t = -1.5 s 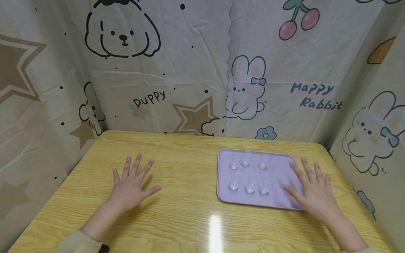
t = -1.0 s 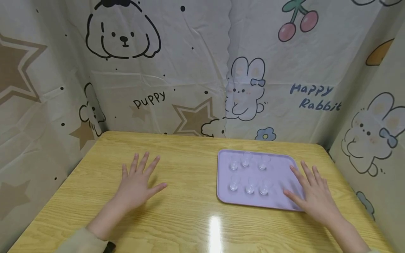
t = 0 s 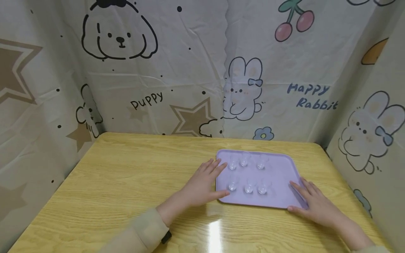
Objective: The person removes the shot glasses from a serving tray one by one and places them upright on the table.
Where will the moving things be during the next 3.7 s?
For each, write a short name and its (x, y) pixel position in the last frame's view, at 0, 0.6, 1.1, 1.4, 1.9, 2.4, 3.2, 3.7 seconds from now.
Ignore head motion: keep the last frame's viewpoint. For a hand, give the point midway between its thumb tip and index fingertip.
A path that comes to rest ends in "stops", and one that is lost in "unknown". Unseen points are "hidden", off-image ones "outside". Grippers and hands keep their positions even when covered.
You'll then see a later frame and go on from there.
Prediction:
clear shot glass: (233, 185) (234, 183) (234, 183) (230, 176) (215, 153) (208, 146) (206, 150) hidden
left hand: (227, 175) (237, 179) (234, 181) (230, 172) (218, 150) (210, 142) (207, 145) (211, 143)

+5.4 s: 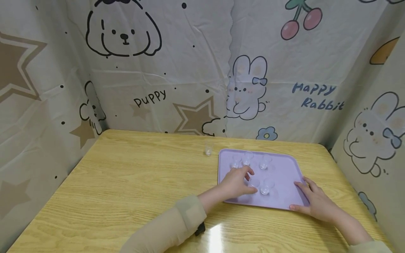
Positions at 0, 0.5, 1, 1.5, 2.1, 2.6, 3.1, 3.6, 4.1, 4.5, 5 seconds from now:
clear shot glass: (252, 185) (251, 185) (240, 176) (224, 156) (201, 140) (193, 144) (193, 147) stops
left hand: (254, 181) (251, 183) (240, 173) (223, 151) (202, 136) (197, 139) (195, 141) (194, 141) (195, 138) (202, 138) (218, 143)

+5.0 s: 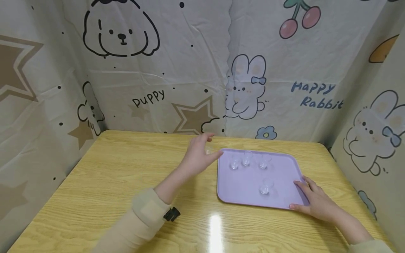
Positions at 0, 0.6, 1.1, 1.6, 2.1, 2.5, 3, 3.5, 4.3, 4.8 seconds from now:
clear shot glass: (266, 187) (266, 187) (266, 187) (266, 187) (268, 187) (267, 185) (264, 178) (248, 164) (193, 139) (176, 136)
left hand: (217, 143) (250, 162) (264, 178) (266, 182) (268, 185) (266, 182) (263, 175) (248, 160) (194, 136) (178, 134)

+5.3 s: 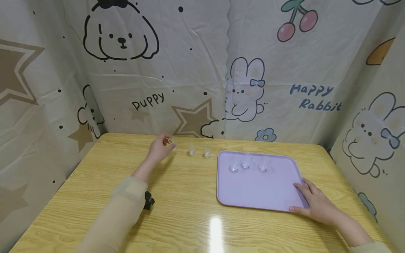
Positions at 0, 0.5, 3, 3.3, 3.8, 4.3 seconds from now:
left hand: (174, 140) (176, 143) (234, 153) (236, 157) (235, 159) (230, 157)

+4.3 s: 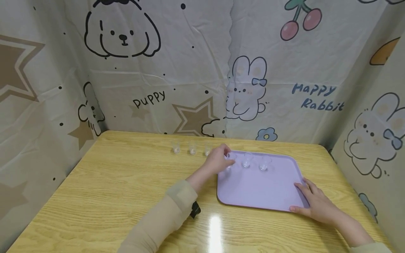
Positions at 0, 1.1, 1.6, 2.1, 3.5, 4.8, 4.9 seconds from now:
clear shot glass: (230, 161) (208, 165) (207, 168) stops
left hand: (231, 156) (209, 160) (209, 163) (210, 159) (241, 149) (248, 158) (248, 158)

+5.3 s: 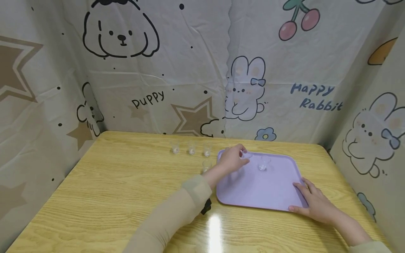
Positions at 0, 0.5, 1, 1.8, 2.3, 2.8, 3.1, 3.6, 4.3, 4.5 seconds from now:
clear shot glass: (246, 159) (240, 158) (217, 150) (190, 159) (190, 166) stops
left hand: (246, 156) (241, 155) (219, 146) (193, 155) (193, 162) (194, 160) (196, 155) (210, 147) (239, 145) (246, 147)

